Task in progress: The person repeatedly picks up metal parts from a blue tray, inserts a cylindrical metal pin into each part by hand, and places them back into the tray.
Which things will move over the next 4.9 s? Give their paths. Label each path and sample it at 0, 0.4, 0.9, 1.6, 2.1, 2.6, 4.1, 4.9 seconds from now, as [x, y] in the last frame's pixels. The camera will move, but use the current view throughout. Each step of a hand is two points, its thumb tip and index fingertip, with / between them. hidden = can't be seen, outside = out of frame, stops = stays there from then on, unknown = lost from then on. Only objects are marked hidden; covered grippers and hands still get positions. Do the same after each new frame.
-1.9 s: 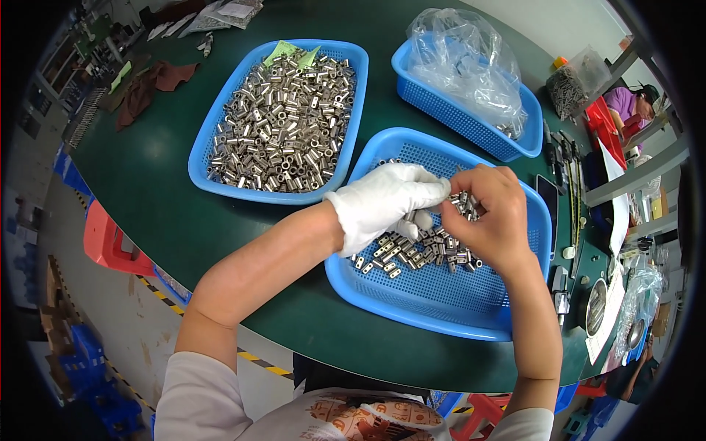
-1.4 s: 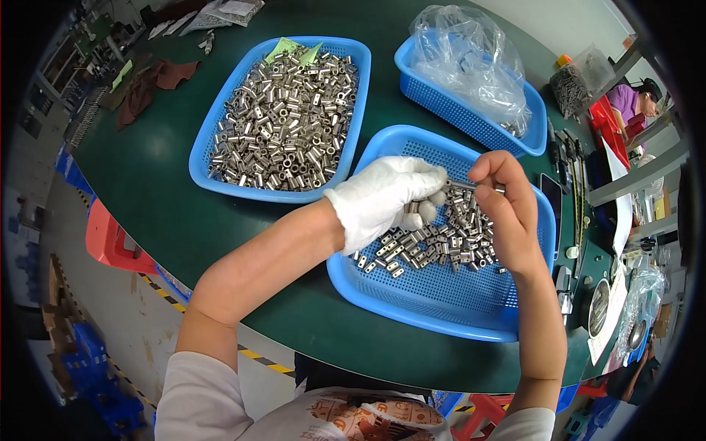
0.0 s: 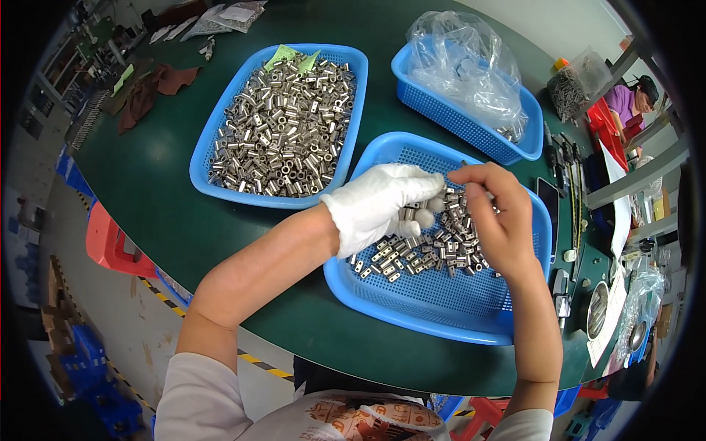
thin cylindrical metal pin: [464, 165] [462, 191] [458, 202] [464, 185] [467, 174] [466, 191] hidden [466, 188]
small silver metal sleeve: [440, 182] [439, 186] [438, 197] hidden hidden hidden hidden hidden
left hand: [441, 183]/[442, 194] [438, 182]/[439, 190] [440, 193]/[438, 201] [430, 167]/[435, 176] [446, 185]/[443, 194] [440, 169]/[439, 186] [302, 68]/[305, 65] [439, 169]/[441, 185]
right hand: [467, 197]/[463, 186] [474, 197]/[466, 185] [450, 206]/[447, 189] [450, 214]/[459, 201] [454, 207]/[470, 203] [478, 202]/[473, 188] [442, 207]/[442, 199] [473, 195]/[470, 178]

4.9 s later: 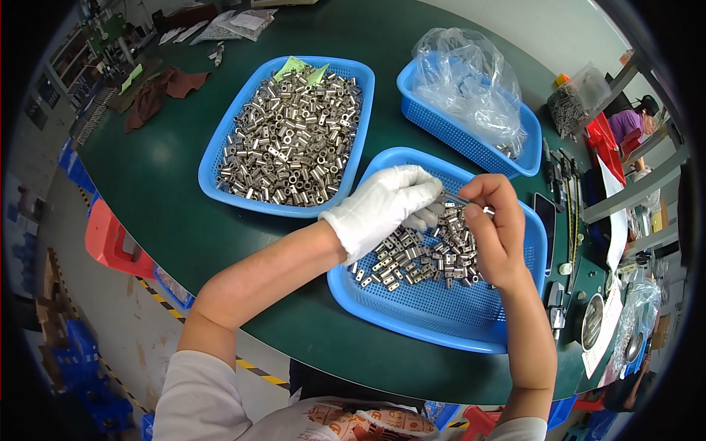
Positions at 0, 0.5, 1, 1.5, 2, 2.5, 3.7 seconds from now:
left hand: [438, 183]/[439, 199] [434, 182]/[439, 196] [435, 183]/[438, 197] [441, 197]/[439, 209] [411, 162]/[424, 169] [426, 179]/[431, 185] [441, 203]/[434, 214]
right hand: [470, 208]/[467, 192] [465, 211]/[462, 197] [465, 213]/[467, 201] [454, 213]/[456, 197] [441, 226]/[440, 217] [433, 217]/[440, 214] [454, 212]/[454, 199]

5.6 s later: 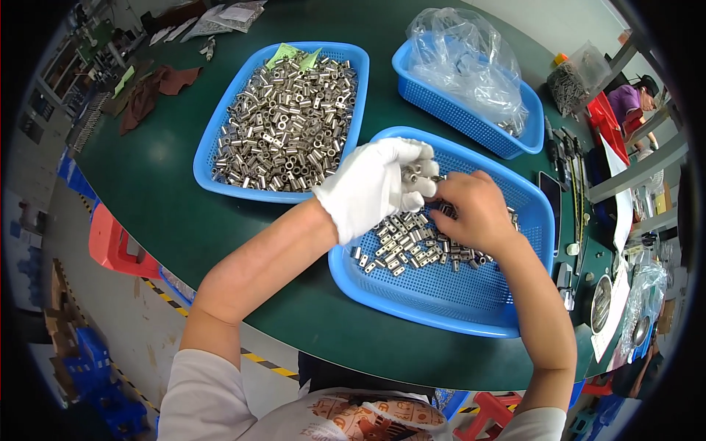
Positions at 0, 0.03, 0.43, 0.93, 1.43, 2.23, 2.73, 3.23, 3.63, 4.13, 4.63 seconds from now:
thin cylindrical metal pin: hidden hidden hidden [469, 174] [471, 178] [467, 180] [464, 181] [463, 201] [465, 196] [467, 190] [469, 183]
small silver metal sleeve: hidden hidden [429, 195] [445, 171] [446, 180] hidden hidden hidden hidden hidden hidden
small silver metal sleeve: hidden hidden hidden hidden hidden [457, 191] [442, 173] hidden hidden hidden hidden
small silver metal sleeve: hidden hidden hidden hidden hidden hidden hidden hidden hidden [459, 188] [442, 178]
left hand: [416, 149]/[428, 157] [416, 149]/[429, 157] [426, 157]/[431, 165] [444, 170]/[443, 186] [445, 172]/[440, 186] [454, 187]/[446, 200] [438, 165]/[442, 179] [443, 178]/[441, 190] [417, 147]/[427, 157] [453, 183]/[447, 196] [439, 172]/[441, 182]
right hand: [442, 216]/[439, 205] [440, 215]/[438, 205] [438, 204]/[442, 190] [473, 182]/[472, 173] [481, 186]/[474, 176] [451, 200]/[461, 188] [472, 187]/[468, 174] [458, 197]/[457, 182] [442, 234]/[438, 223] [461, 207]/[460, 188] [475, 192]/[466, 173]

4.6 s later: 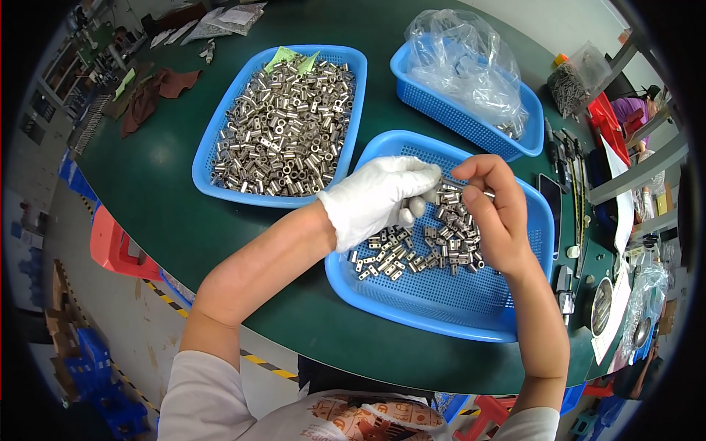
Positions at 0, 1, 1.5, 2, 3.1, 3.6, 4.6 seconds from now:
handful of silver metal sleeves: hidden [409, 184] hidden hidden hidden [400, 202] [405, 189]
left hand: [435, 176]/[437, 185] [421, 155]/[430, 161] [440, 178]/[438, 187] [439, 182]/[440, 189] [444, 189]/[437, 200] [435, 175]/[431, 180] [424, 174]/[434, 174]
right hand: [471, 195]/[461, 176] [435, 242]/[438, 229] [452, 200]/[460, 189] [458, 176]/[448, 165] [458, 185]/[450, 181] [461, 182]/[451, 182] [464, 221]/[463, 214]

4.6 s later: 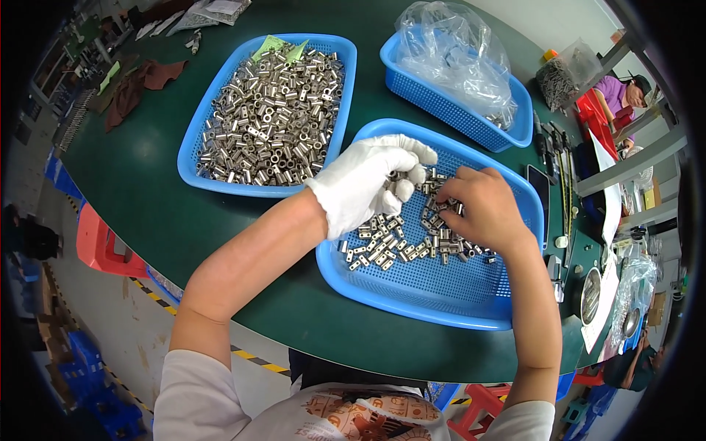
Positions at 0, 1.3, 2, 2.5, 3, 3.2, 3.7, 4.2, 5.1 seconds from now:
thin cylindrical metal pin: hidden [460, 179] [462, 172] [458, 164] [454, 157] [452, 154] [456, 174] [453, 181] hidden
small silver metal sleeve: hidden hidden hidden hidden hidden [444, 179] [431, 171] [430, 179] hidden
left hand: [413, 163]/[424, 163] [430, 180]/[428, 186] [430, 168]/[424, 177] [416, 163]/[427, 163] [415, 161]/[424, 163] [434, 174]/[428, 181] [429, 169]/[426, 179] [427, 176]/[423, 186] [406, 138]/[419, 152]
right hand: [453, 211]/[452, 204] [472, 184]/[462, 168] [473, 192]/[461, 177] [429, 211]/[429, 203] [423, 212]/[430, 206] [446, 191]/[449, 182] [469, 177]/[459, 158] [463, 181]/[455, 167] [434, 215]/[440, 206]

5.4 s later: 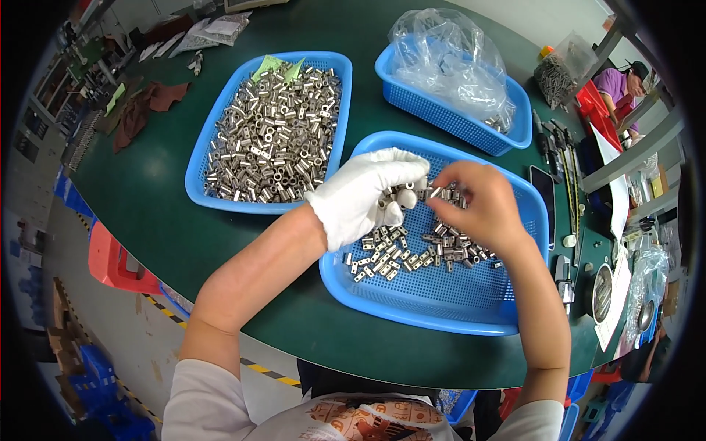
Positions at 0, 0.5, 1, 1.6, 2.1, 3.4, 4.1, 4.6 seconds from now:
thin cylindrical metal pin: hidden [462, 165] [451, 184] hidden hidden [428, 148] hidden hidden
handful of silver metal sleeves: [396, 193] [406, 195] [402, 197] [393, 209] [373, 187] [382, 197] [372, 167] [386, 178]
small silver metal sleeve: [434, 193] [431, 172] [431, 178] hidden hidden hidden hidden hidden
left hand: [421, 163]/[422, 170] [430, 157]/[430, 187] [430, 159]/[428, 188] [399, 169]/[407, 174] [389, 155]/[391, 160] [400, 166]/[401, 167] [372, 137]/[382, 148] [378, 142]/[390, 147]
right hand: [436, 206]/[444, 190] [460, 172]/[462, 165] [460, 186]/[456, 176] [425, 188]/[428, 170] [409, 177]/[426, 175] [410, 198]/[421, 188] [422, 150]/[429, 137] [439, 161]/[445, 157]

